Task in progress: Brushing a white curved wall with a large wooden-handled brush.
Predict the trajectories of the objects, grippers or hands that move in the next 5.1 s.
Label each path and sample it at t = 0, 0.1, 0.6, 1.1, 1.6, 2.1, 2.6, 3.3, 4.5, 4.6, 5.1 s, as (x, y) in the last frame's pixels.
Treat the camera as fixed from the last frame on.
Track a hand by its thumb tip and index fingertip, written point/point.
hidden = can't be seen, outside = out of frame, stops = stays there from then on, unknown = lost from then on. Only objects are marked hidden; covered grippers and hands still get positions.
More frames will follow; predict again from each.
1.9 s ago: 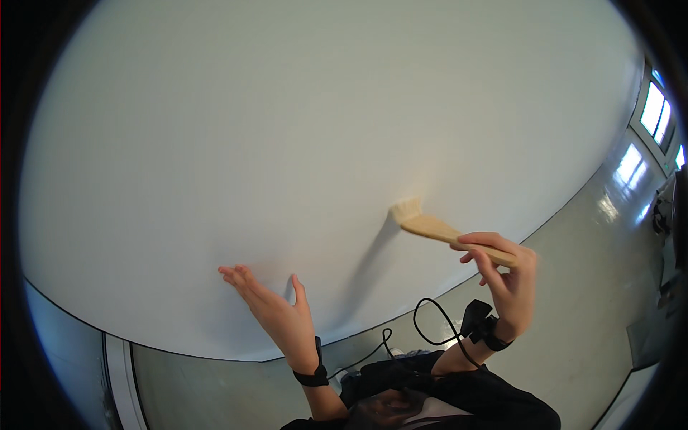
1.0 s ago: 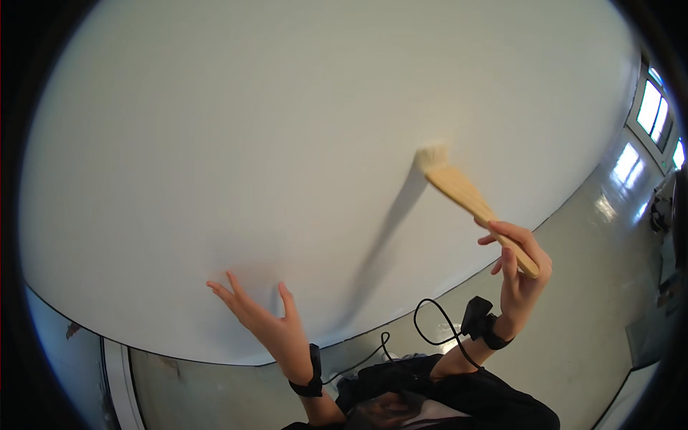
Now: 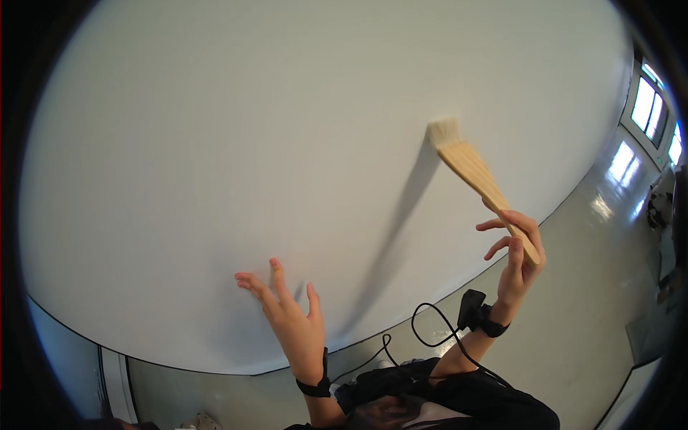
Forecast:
wide wooden-handled brush: (476, 175) (462, 196) (430, 253) (453, 168) (427, 242) (467, 168) (441, 200) (479, 162) (478, 178) (476, 187) (494, 204)
left hand: (304, 285)/(272, 254) (301, 285)/(268, 255) (294, 285)/(264, 253) (309, 281)/(278, 248) (307, 279)/(277, 245) (310, 277)/(284, 241) (308, 278)/(281, 244) (311, 280)/(284, 244) (316, 283)/(284, 247) (317, 282)/(286, 246) (277, 307)/(258, 284)
right hand: (514, 227)/(500, 209) (506, 231)/(490, 219) (451, 237)/(447, 245) (489, 227)/(483, 198) (447, 233)/(444, 232) (522, 241)/(499, 204) (479, 227)/(468, 216) (519, 245)/(504, 205) (499, 223)/(492, 202) (501, 229)/(493, 211) (525, 256)/(512, 233)

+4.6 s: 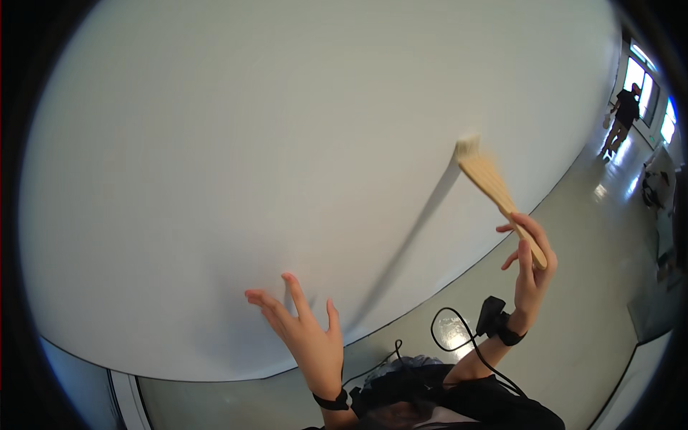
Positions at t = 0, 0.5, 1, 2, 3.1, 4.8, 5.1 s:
wide wooden-handled brush: (493, 187) (517, 209) (443, 277) (456, 193) (447, 228) (485, 152) (470, 196)
left hand: (322, 301)/(284, 268) (282, 333)/(258, 312) (375, 326)/(361, 302) (346, 294)/(314, 268) (316, 298)/(291, 273) (328, 295)/(285, 268) (320, 298)/(276, 271)
right hand: (522, 233)/(512, 213) (553, 266)/(537, 239) (465, 307)/(465, 292) (487, 253)/(490, 217) (480, 224)/(470, 220) (526, 220)/(516, 186) (506, 229)/(493, 217)

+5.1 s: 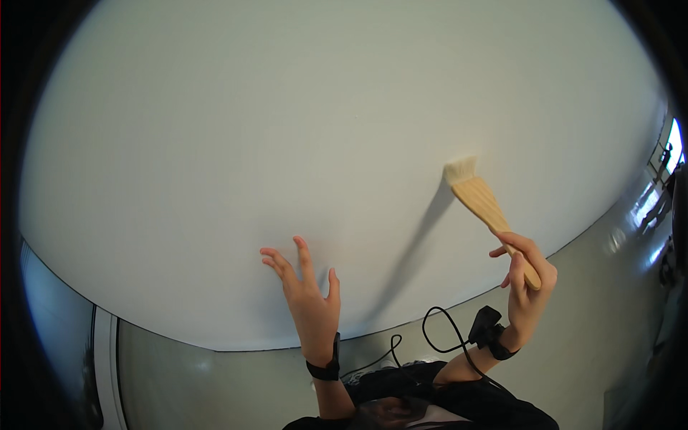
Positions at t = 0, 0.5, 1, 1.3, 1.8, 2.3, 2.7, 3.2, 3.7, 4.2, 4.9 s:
wide wooden-handled brush: (486, 209) (465, 253) (480, 184) (461, 222) (455, 264) (480, 196) (460, 232) (462, 254) (488, 187) (455, 244) (483, 187)
left hand: (329, 269)/(297, 233) (331, 270)/(303, 234) (335, 269)/(305, 231) (334, 270)/(305, 233) (328, 276)/(304, 239) (314, 278)/(292, 248) (314, 278)/(290, 250) (315, 278)/(294, 250) (322, 284)/(299, 256) (318, 276)/(296, 248) (317, 278)/(296, 250)
right hand: (511, 247)/(502, 233) (501, 254)/(485, 261) (493, 260)/(499, 226) (489, 251)/(483, 245) (486, 261)/(475, 269) (509, 239)/(506, 227) (486, 245)/(481, 245) (479, 270)/(477, 263) (503, 243)/(508, 223) (476, 261)/(472, 255) (500, 236)/(497, 221)

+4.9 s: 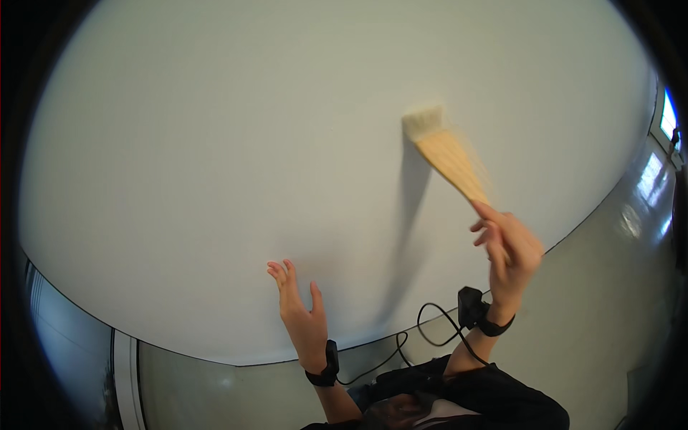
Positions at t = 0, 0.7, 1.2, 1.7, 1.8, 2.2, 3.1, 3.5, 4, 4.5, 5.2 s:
wide wooden-handled brush: (457, 169) (430, 255) (489, 175) (453, 208) (448, 220) (438, 254) (441, 202) (453, 247) (472, 156) (454, 213) (514, 159)
left hand: (310, 283)/(286, 257) (311, 284)/(284, 260) (314, 285)/(285, 260) (323, 283)/(292, 258) (324, 284)/(293, 258) (328, 273)/(297, 245) (308, 268)/(312, 266) (325, 267)/(326, 270) (325, 269)/(330, 295) (332, 276)/(334, 299) (332, 286)/(335, 312)
right hand: (485, 220)/(478, 202) (445, 248)/(442, 257) (501, 237)/(507, 210) (475, 242)/(476, 222) (472, 251)/(473, 233) (456, 266)/(457, 258) (467, 232)/(463, 213) (464, 242)/(462, 238) (493, 199)/(495, 177) (472, 235)/(465, 224) (502, 200)/(512, 173)

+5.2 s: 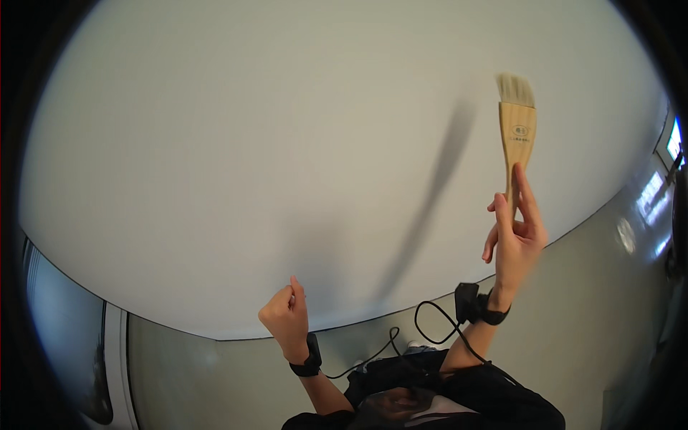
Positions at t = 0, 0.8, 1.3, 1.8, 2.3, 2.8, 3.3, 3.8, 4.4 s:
wide wooden-handled brush: (517, 146) (432, 229) (454, 166) (443, 230) (474, 129) (454, 201) (442, 172) (418, 163) (493, 94)
left hand: (292, 274)/(294, 303) (288, 273)/(291, 292) (262, 301)/(271, 317) (276, 265)/(282, 277) (260, 268)/(267, 263) (264, 252)/(267, 238) (263, 238)/(259, 218) (273, 254)/(272, 236) (285, 229)/(285, 207)
right hand: (497, 195)/(513, 163) (448, 245)/(442, 227) (464, 196)/(465, 170) (458, 243)/(454, 228) (486, 164)/(493, 138) (460, 228)/(464, 211) (456, 209)/(459, 178) (433, 192)/(432, 170) (504, 138)/(504, 108)

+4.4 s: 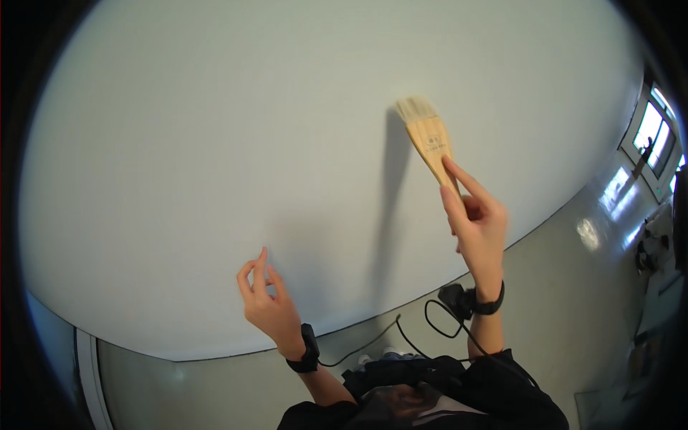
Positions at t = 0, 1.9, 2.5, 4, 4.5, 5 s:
wide wooden-handled brush: (436, 150) (422, 169) (424, 204) (458, 210) (493, 171) (466, 211)
left hand: (265, 267)/(264, 248) (255, 258)/(256, 240) (299, 264)/(278, 256) (312, 241)/(312, 236) (314, 240)/(303, 227) (306, 241)/(302, 226)
right hand: (444, 189)/(446, 161) (436, 208)/(434, 177) (445, 231)/(437, 210) (471, 230)/(469, 213) (506, 206)/(505, 184) (479, 232)/(478, 216)

